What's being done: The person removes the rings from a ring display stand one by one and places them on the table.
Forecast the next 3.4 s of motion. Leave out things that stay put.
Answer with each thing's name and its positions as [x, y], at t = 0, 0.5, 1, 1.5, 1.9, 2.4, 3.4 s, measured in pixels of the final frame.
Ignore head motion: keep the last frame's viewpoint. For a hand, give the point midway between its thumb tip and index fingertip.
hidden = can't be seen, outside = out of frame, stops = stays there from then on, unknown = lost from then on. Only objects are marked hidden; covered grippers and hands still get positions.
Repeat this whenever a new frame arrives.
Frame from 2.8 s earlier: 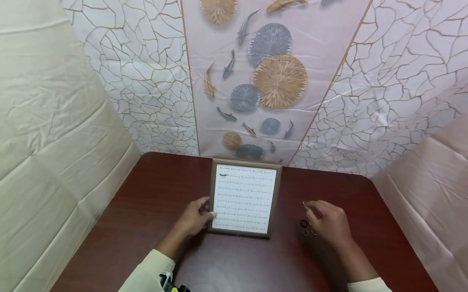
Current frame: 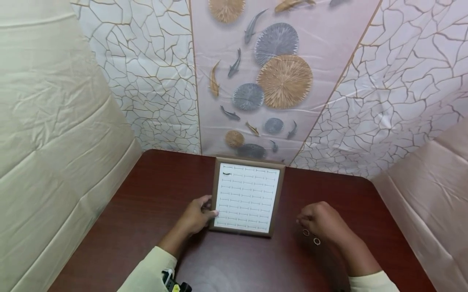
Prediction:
right hand: [301, 220] [279, 202] [265, 193] [250, 188] [239, 183] [232, 177] [232, 178]

